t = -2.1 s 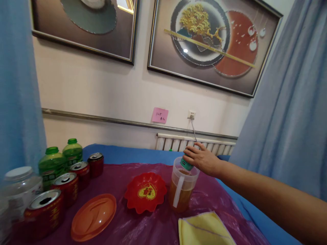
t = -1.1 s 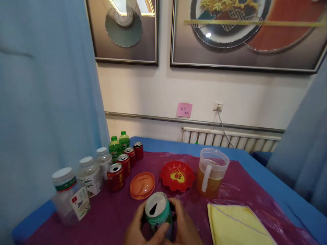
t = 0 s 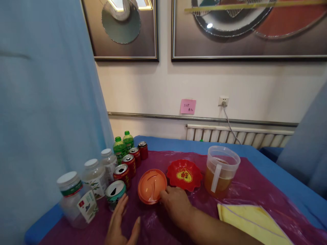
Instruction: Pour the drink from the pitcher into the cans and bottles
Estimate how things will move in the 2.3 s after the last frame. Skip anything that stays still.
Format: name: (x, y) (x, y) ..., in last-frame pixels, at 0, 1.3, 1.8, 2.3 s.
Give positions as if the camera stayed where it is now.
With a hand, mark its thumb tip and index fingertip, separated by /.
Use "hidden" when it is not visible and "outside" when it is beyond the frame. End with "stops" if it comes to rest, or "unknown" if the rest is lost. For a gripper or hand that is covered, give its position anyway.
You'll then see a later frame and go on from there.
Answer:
orange pitcher lid: (152, 186) (280, 206) (279, 201) (272, 181)
clear plastic pitcher: (220, 172) (220, 172) (220, 172) (224, 165)
right hand: (165, 200)/(162, 199) (280, 199)/(240, 182) (290, 200)/(256, 182) (290, 184)/(267, 173)

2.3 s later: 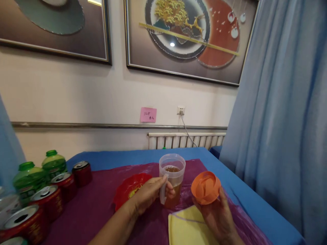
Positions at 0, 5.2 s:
orange pitcher lid: (206, 188) (174, 162)
right hand: (219, 186)/(207, 179) (169, 165)/(168, 157)

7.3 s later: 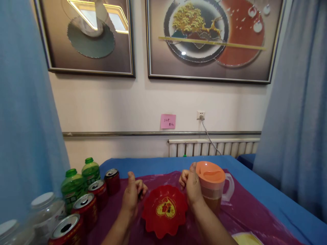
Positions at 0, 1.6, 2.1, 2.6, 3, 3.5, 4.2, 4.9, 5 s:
green drink can: outside outside outside outside outside (146, 206) (141, 206) (137, 206) (140, 203)
red scalloped plastic dish: (165, 210) (165, 210) (165, 210) (165, 210) (165, 210) (169, 208) (169, 200) (171, 213) (171, 215)
left hand: (131, 171)/(138, 194) (179, 188)/(170, 199) outside outside outside (158, 204)/(141, 193) (154, 204)/(135, 196) (150, 202)/(130, 196) (155, 201)/(136, 194)

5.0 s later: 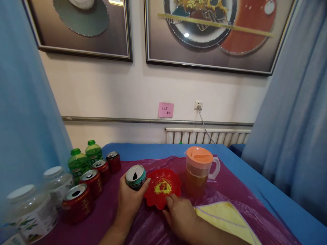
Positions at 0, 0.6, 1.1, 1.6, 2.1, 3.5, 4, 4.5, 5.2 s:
green drink can: (136, 178) (151, 182) (162, 170) (160, 175) (159, 178) (161, 182) stops
orange pitcher lid: (199, 155) (199, 155) (199, 155) (199, 155) (194, 141) (183, 162) (183, 164) (182, 166) (180, 168)
clear plastic pitcher: (197, 176) (197, 176) (197, 176) (197, 175) (194, 161) (194, 180) (197, 182) (197, 184) (197, 185)
left hand: (149, 177)/(133, 171) (158, 186)/(148, 172) (166, 176)/(160, 165) (165, 180)/(157, 169) (162, 183)/(156, 171) (165, 192)/(160, 175) stops
right hand: (168, 210)/(166, 204) (153, 197)/(156, 178) (186, 182)/(186, 170) (216, 157)/(213, 163) (211, 136)/(212, 146) (194, 150)/(203, 160) (194, 152)/(204, 161) (192, 153)/(203, 162) (191, 155)/(200, 164)

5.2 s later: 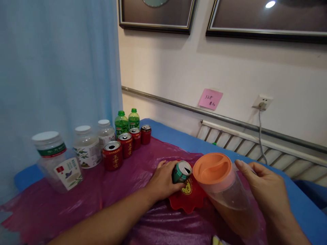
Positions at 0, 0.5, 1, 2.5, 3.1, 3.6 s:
left hand: (184, 186)/(184, 165) (185, 185)/(184, 167) (184, 187)/(184, 172) (185, 192)/(184, 172) (184, 192)/(185, 172) (187, 195)/(184, 173)

